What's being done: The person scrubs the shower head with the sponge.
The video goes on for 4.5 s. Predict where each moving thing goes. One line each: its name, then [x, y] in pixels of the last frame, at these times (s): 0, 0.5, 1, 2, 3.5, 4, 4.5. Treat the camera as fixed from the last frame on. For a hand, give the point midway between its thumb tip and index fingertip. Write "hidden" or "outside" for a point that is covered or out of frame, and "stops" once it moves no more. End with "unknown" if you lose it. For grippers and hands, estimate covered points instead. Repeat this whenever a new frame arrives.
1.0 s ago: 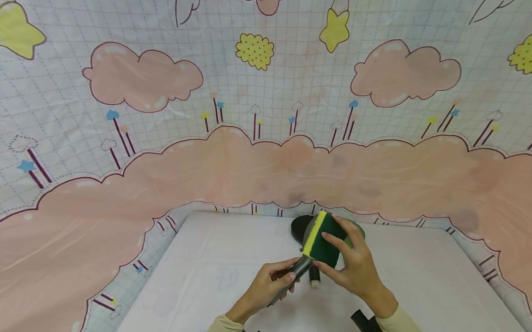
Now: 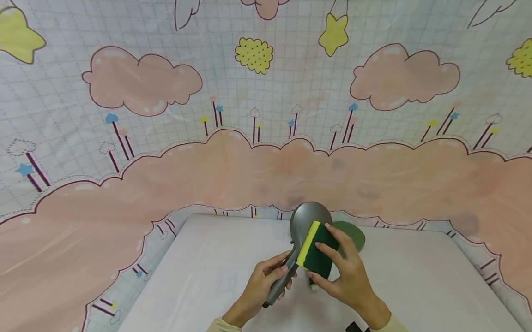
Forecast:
silver gray shower head: [298, 247] [296, 245] [297, 243] [299, 239] [300, 234] [296, 236] [295, 235]
yellow and green sponge: [318, 249] [321, 246] [340, 239] [322, 246] [309, 260] [303, 272] [305, 267]
left hand: [286, 257] [283, 256] [282, 253] [287, 248] stops
right hand: [307, 257] [311, 254] [329, 246] [311, 254] [298, 270] [292, 282] [294, 277]

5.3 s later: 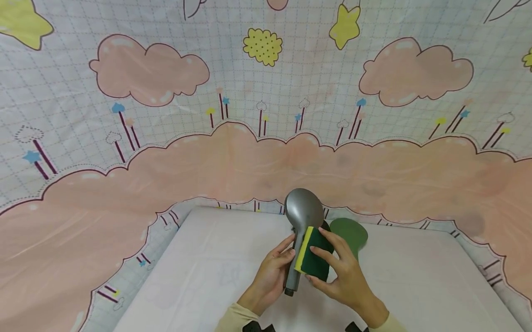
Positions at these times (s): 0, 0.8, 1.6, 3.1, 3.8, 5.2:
silver gray shower head: [300, 232] [297, 232] [302, 231] [304, 241] [301, 243] [299, 246]
yellow and green sponge: [314, 254] [309, 267] [312, 257] [327, 248] [335, 247] [326, 250]
left hand: [291, 241] [289, 237] [293, 241] [294, 251] [290, 252] [289, 253]
right hand: [302, 262] [297, 276] [300, 267] [316, 256] [323, 254] [316, 258]

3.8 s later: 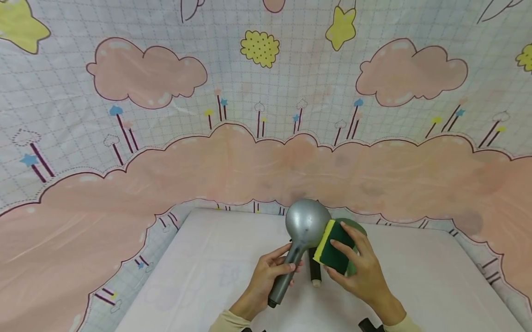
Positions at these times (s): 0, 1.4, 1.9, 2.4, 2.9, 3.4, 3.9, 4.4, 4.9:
yellow and green sponge: [334, 246] [326, 250] [325, 249] [334, 242] [335, 235] [323, 242] [319, 238] [322, 234] [317, 243]
right hand: [323, 253] [315, 258] [314, 258] [322, 248] [323, 240] [312, 249] [309, 246] [313, 242] [308, 251]

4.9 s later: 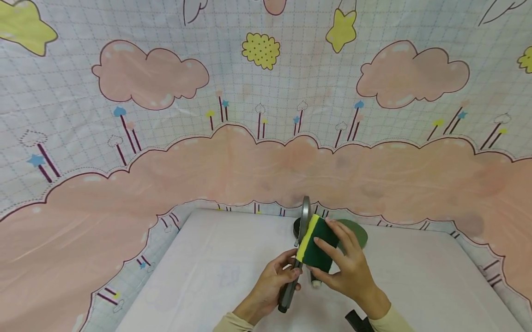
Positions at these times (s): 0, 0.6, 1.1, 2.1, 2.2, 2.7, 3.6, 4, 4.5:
yellow and green sponge: [317, 243] [329, 237] [333, 233] [333, 240] [333, 240] [337, 238] [338, 242] stops
left hand: [296, 259] [293, 256] [290, 257] [287, 257] [286, 257] [285, 263] [283, 262] stops
right hand: [307, 252] [318, 245] [322, 241] [322, 249] [323, 249] [327, 247] stops

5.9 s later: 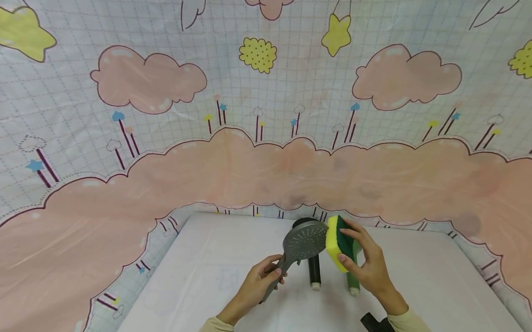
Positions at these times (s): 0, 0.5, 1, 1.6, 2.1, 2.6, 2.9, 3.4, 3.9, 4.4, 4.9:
silver gray shower head: [294, 254] [296, 252] [296, 252] [297, 249] [297, 249] [294, 249] [294, 246] [300, 245] [300, 245] [298, 245] [299, 240]
yellow and green sponge: [339, 243] [339, 242] [338, 244] [341, 240] [333, 242] [322, 245] [325, 239] [328, 234] [323, 242] [314, 252] [311, 261]
left hand: [278, 262] [280, 263] [280, 265] [280, 264] [281, 265] [282, 263] [284, 262] [290, 260] [293, 258] [290, 256] [290, 252]
right hand: [333, 242] [334, 242] [331, 245] [338, 239] [325, 246] [311, 253] [315, 246] [318, 242] [312, 250] [304, 262] [301, 270]

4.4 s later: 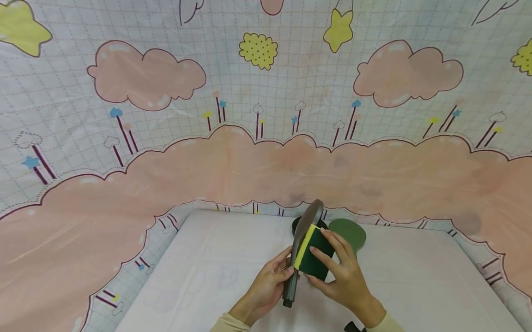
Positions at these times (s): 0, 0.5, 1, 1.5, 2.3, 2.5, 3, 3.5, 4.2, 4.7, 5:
silver gray shower head: [298, 244] [298, 239] [294, 234] [290, 231] [300, 239] [301, 240] [296, 235] [287, 233] [275, 238] stops
yellow and green sponge: [313, 252] [310, 261] [307, 269] [306, 272] [319, 251] [321, 248] [309, 265] [305, 274] [331, 264] [355, 260] [364, 259]
left hand: [289, 256] [289, 252] [286, 244] [286, 246] [292, 256] [293, 256] [290, 250] [280, 247] [268, 249] stops
right hand: [303, 262] [299, 270] [296, 280] [294, 283] [307, 260] [309, 258] [297, 276] [293, 285] [319, 273] [342, 267] [352, 265]

